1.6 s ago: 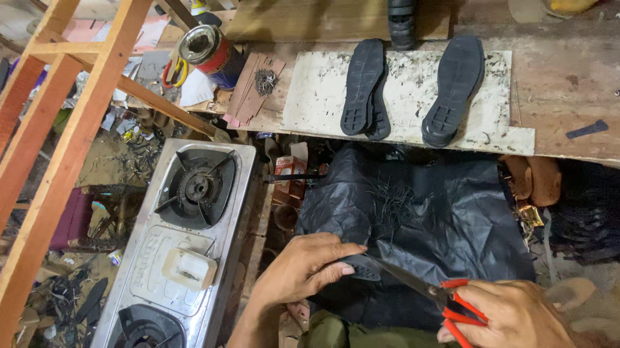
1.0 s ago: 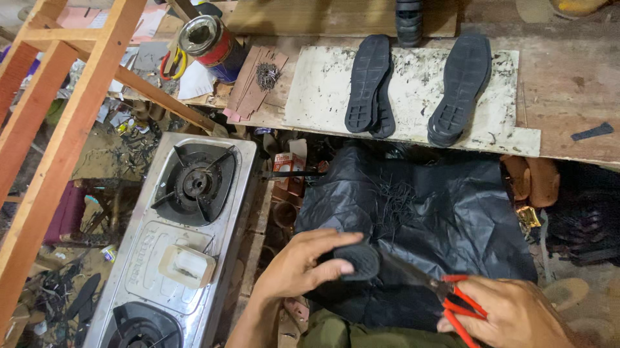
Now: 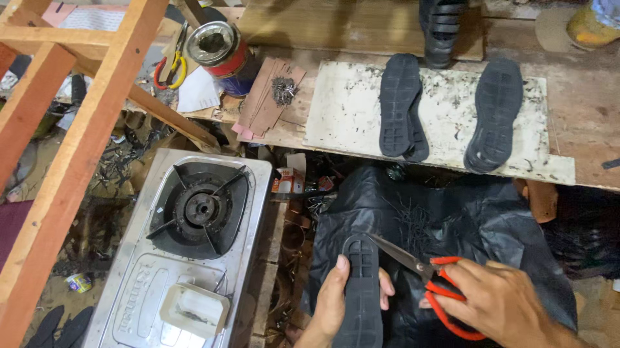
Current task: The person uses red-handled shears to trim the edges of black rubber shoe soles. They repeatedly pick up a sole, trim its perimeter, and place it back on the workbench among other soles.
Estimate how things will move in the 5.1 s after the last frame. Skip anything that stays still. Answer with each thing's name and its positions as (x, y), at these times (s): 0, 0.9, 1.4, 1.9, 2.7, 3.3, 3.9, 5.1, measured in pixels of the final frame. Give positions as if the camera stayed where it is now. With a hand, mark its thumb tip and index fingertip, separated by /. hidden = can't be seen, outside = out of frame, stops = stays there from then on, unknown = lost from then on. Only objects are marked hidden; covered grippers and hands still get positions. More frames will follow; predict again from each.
red-handled shears: (426, 272) (448, 295) (478, 307) (477, 311) (443, 282) (441, 281) (441, 275) (421, 286)
black rubber shoe sole: (361, 300) (383, 328) (400, 330) (392, 339) (494, 92) (486, 106) (488, 101) (488, 101)
black rubber shoe sole: (398, 104) (398, 104) (398, 104) (398, 104) (398, 104) (398, 104) (381, 95) (352, 222)
left hand: (338, 252)/(387, 289) (368, 277)/(405, 320) (393, 281)/(417, 326) (396, 286)/(411, 330) (470, 124)/(452, 99) (479, 154)/(468, 141) (384, 126)/(373, 115) (366, 235)/(355, 212)
right hand: (437, 312)/(437, 289) (461, 333)/(473, 296) (500, 346)/(499, 328) (501, 347)/(506, 317) (443, 304)/(457, 284) (442, 302)/(454, 279) (443, 295)/(452, 272) (418, 320)/(425, 277)

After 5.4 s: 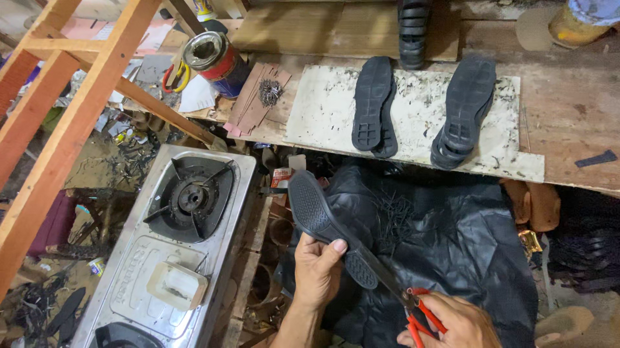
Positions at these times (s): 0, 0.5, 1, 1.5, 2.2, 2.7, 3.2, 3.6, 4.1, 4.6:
red-handled shears: (407, 299) (406, 300) (408, 296) (419, 292) (411, 297) (417, 294) (424, 287) (417, 291) stops
black rubber shoe sole: (330, 228) (331, 235) (343, 240) (339, 238) (363, 259) (366, 262) (370, 247) (375, 255) (378, 263) (375, 266)
left hand: (342, 242)/(335, 219) (339, 249)/(336, 226) (357, 256)/(349, 227) (344, 246)/(343, 224) (372, 268)/(368, 234) (374, 272)/(372, 242) (349, 237)/(345, 213) (361, 251)/(357, 226) (365, 260)/(364, 236) (363, 260)/(370, 243)
right hand: (399, 337)/(412, 289) (403, 334)/(412, 301) (401, 329)/(413, 288) (416, 319)/(418, 302) (408, 320)/(413, 297) (412, 331)/(415, 307) (412, 317)/(429, 282) (409, 328)/(427, 289) (404, 329)/(426, 284) (413, 329)/(428, 288)

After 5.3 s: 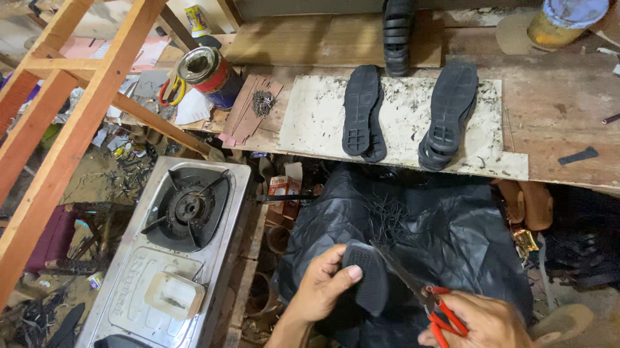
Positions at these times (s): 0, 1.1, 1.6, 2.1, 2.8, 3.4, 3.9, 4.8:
red-handled shears: (428, 301) (435, 311) (449, 324) (428, 263) (416, 305) (417, 315) (414, 312) (417, 318)
black rubber shoe sole: (368, 276) (365, 294) (353, 303) (380, 294) (315, 255) (323, 264) (338, 273) (340, 280)
left hand: (359, 269)/(367, 256) (360, 288)/(372, 274) (353, 302)/(367, 285) (385, 336)/(394, 309) (327, 268)/(317, 239) (331, 274)/(325, 247) (342, 285)/(339, 257) (345, 295)/(341, 255)
right hand: (429, 338)/(438, 304) (445, 347)/(449, 309) outside/(465, 324) (410, 296)/(416, 287) (414, 346)/(420, 294) outside/(423, 318) outside/(419, 306) outside/(423, 316)

